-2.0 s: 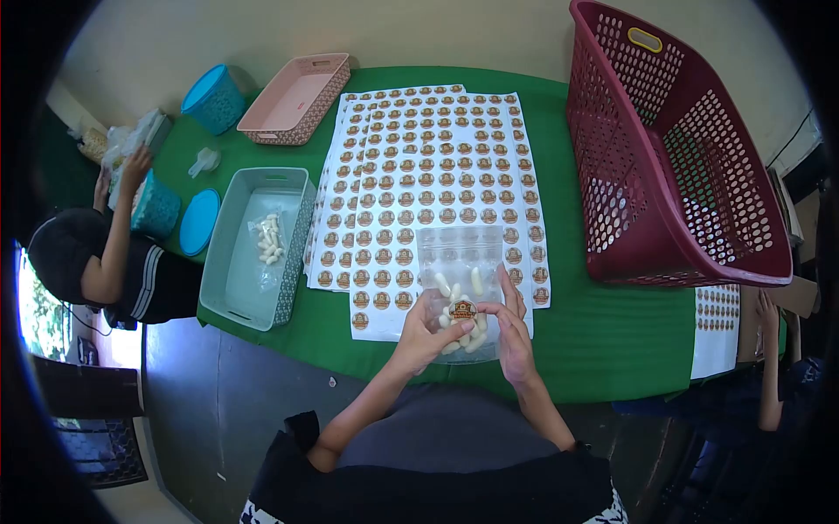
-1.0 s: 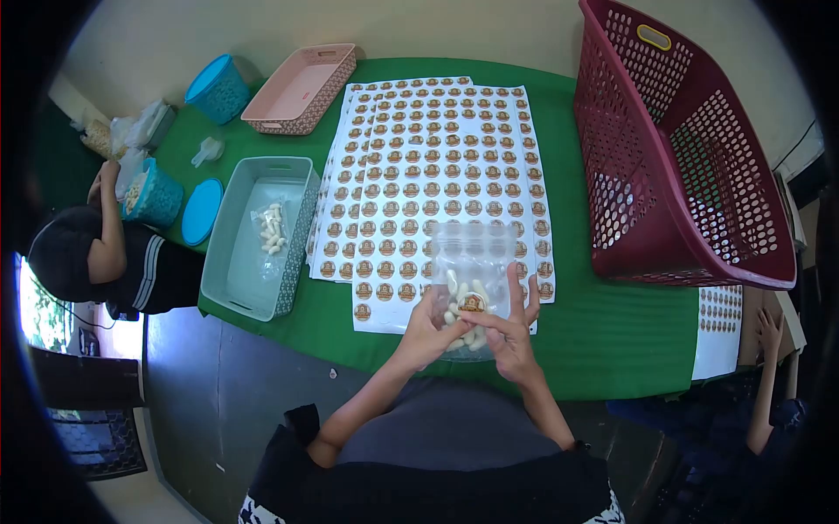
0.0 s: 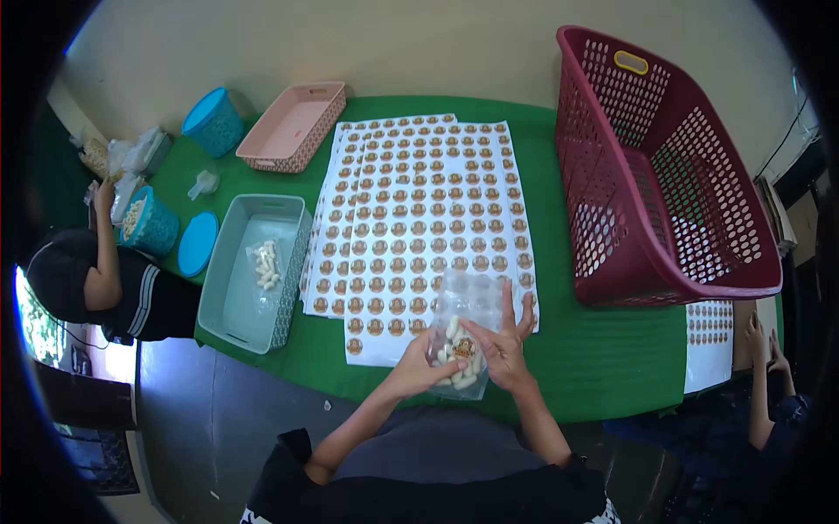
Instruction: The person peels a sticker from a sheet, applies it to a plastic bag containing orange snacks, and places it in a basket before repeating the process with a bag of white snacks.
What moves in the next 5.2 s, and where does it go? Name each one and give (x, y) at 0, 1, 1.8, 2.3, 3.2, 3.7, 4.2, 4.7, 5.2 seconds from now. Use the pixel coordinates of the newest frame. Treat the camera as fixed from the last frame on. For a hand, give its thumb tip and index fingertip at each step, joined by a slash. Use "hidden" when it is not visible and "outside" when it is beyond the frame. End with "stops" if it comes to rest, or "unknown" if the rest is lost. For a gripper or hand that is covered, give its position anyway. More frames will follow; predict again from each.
clear zip bag of white snacks: (467, 335) (448, 306) (471, 320) (454, 352) (455, 369) (456, 361) (454, 353) (454, 357) (458, 337)
left hand: (463, 362)/(456, 337) (450, 346)/(439, 309) (463, 359)/(452, 316) (447, 320)/(445, 308) (458, 341)/(462, 331) (456, 339)/(457, 334) (443, 327)/(450, 322) (445, 324)/(450, 323) (471, 358)/(460, 306)
right hand: (477, 341)/(463, 327) (458, 348)/(443, 330) (469, 339)/(480, 303) (449, 357)/(451, 348) (467, 343)/(451, 328) (470, 339)/(471, 336) (476, 339)/(471, 333) (487, 333)/(487, 336) (472, 363)/(469, 347)

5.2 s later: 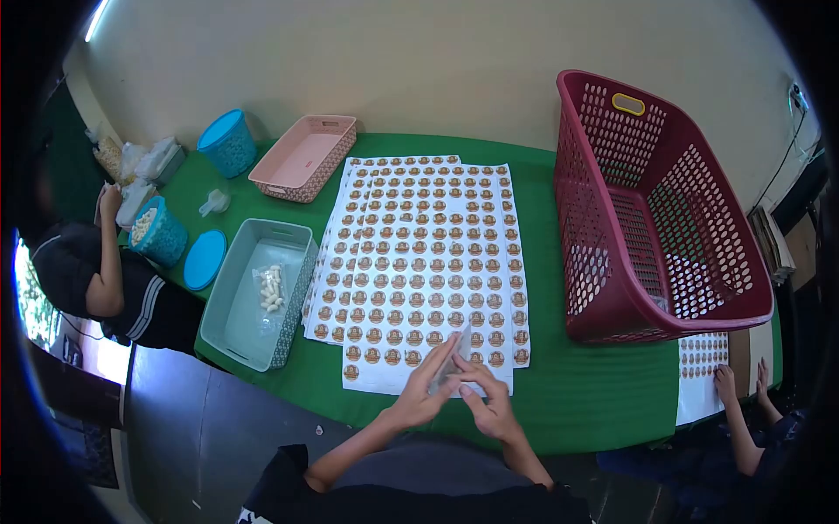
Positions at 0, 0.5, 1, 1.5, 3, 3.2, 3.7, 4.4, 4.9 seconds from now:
clear zip bag of white snacks: (450, 367) (453, 391) (462, 388) (447, 384) (470, 362) (460, 367) (772, 353) hidden hidden
left hand: (461, 386)/(453, 338) (457, 380)/(460, 376) (446, 373)/(449, 363) (458, 382)/(453, 338) (460, 378)/(464, 371) (456, 376)/(460, 375) (428, 363)/(429, 336) (381, 352)/(377, 343) (351, 370)/(348, 361)
right hand: (462, 391)/(460, 376) (468, 377)/(466, 371) (486, 369)/(482, 360) (479, 384)/(468, 353) (469, 372)/(469, 365) (469, 381)/(468, 371) (741, 352)/(758, 336) (685, 318)/(716, 309) (435, 390)/(432, 378)

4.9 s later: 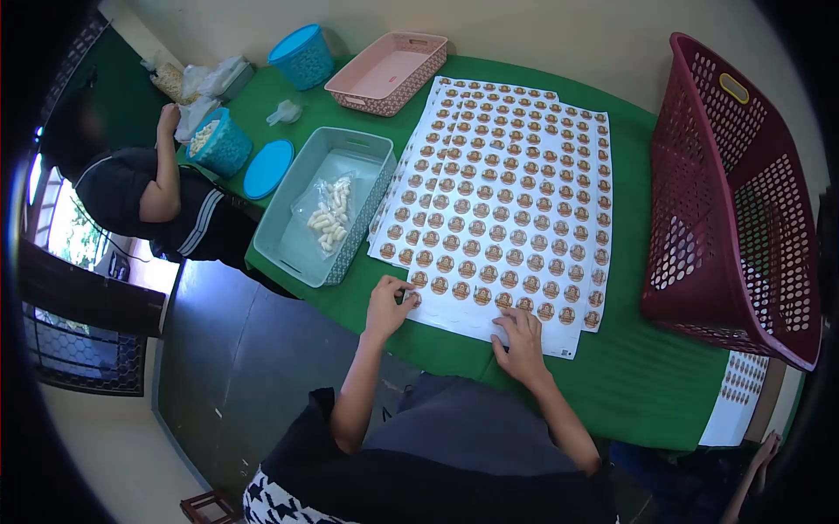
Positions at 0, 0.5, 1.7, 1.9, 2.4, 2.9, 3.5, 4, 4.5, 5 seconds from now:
clear zip bag of white snacks: (321, 219) (321, 219) (321, 219) (321, 219) (321, 219) (321, 219) (322, 218) (369, 223) (545, 296) (530, 295)
round brown logo sticker: (410, 297) (410, 297) (416, 300) (415, 300) (400, 334) (485, 338) (500, 350) (550, 329) (597, 338) (578, 342)
left hand: (412, 298)/(411, 288) (417, 299)/(416, 293) (416, 297)/(417, 292) (414, 297)/(413, 294) (398, 322)/(397, 321) (476, 331)/(476, 319) (327, 220)/(297, 229) (365, 218)/(360, 206) (547, 333)/(547, 295) (536, 326)/(534, 296)

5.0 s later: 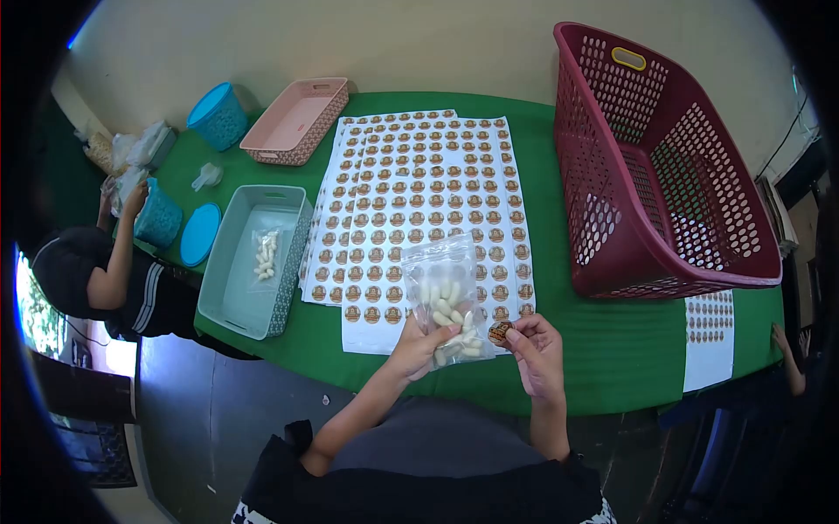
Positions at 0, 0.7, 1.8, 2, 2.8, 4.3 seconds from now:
clear zip bag of white snacks: (446, 301) (458, 312) (463, 319) (462, 320) (460, 319) (412, 338)
round brown logo sticker: (501, 333) (479, 327) (468, 331) (466, 331) (465, 328) (409, 350)
left hand: (459, 329)/(454, 303) (475, 351)/(461, 306) (473, 341)/(466, 314) (471, 340)/(465, 314) (469, 341)/(466, 317) (391, 329)/(401, 324)
right hand: (511, 333)/(514, 327) (491, 331)/(498, 318) (482, 333)/(494, 309) (481, 334)/(492, 309) (474, 333)/(502, 305) (399, 352)/(402, 334)

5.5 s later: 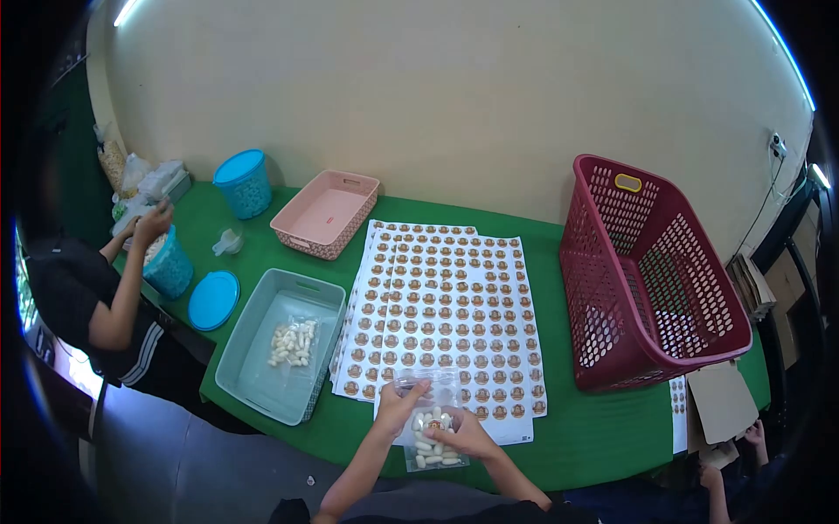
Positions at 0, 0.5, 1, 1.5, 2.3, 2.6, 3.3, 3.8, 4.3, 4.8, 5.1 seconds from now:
clear zip bag of white snacks: (433, 421) (438, 428) (441, 430) (449, 426) (448, 397) (444, 437) (470, 437) (475, 400) (427, 377) (473, 405) (496, 408)
round brown logo sticker: (434, 427) (439, 435) (441, 442) (449, 437) hidden hidden hidden hidden (439, 387) (480, 417) (499, 417)
left hand: (427, 384)/(427, 383) (431, 389)/(432, 390) (445, 402)/(447, 403) (440, 403)/(444, 399) (452, 417)/(450, 386) (440, 412)/(445, 412) (454, 423)/(452, 418) (454, 427)/(450, 409) (446, 416)/(439, 397) (478, 420)/(474, 415) (497, 417)/(496, 415)
right hand: (429, 429)/(427, 421) (436, 435)/(433, 431) (453, 406)/(445, 402) (459, 404)/(455, 402) (460, 428)/(456, 407) (459, 423)/(459, 403) (468, 414)/(471, 411) (510, 374)/(496, 369) (461, 416)/(453, 399) (481, 415)/(478, 409) (509, 410)/(500, 406)

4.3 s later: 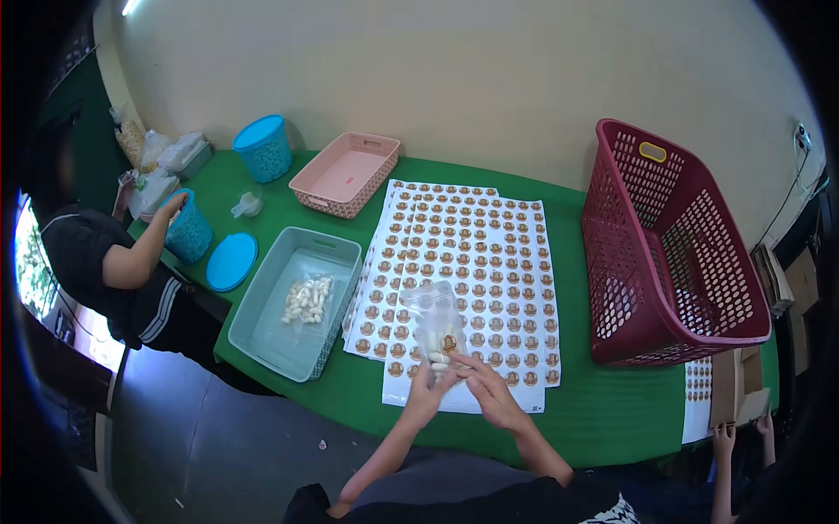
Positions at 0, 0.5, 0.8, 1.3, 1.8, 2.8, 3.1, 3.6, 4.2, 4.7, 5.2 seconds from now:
clear zip bag of white snacks: (437, 333) (483, 367) (506, 372) (757, 344) (741, 294) hidden hidden hidden hidden hidden hidden
round brown logo sticker: (448, 345) (489, 380) (510, 381) (745, 354) (738, 301) hidden hidden hidden hidden hidden hidden
clear zip bag of white snacks: (300, 299) (300, 299) (300, 299) (300, 299) (300, 299) (300, 299) (300, 299) (290, 301) (276, 296) (354, 327) (431, 361)
left hand: (454, 376)/(448, 356) (487, 383)/(484, 378) (507, 381)/(507, 379) (518, 401)/(522, 398) (498, 420)/(500, 415) (286, 304)/(294, 305) (283, 308)/(291, 309) (274, 311)/(291, 314) (268, 310)/(275, 312) (328, 326)/(340, 316) (406, 346)/(427, 347)
right hand: (469, 376)/(462, 358) (491, 378)/(488, 371) (520, 375)/(511, 370) (738, 363)/(749, 349) (755, 306)/(771, 305) (499, 423)/(505, 405) (512, 418)/(519, 403) (534, 386)/(543, 375) (534, 376)/(539, 376) stops

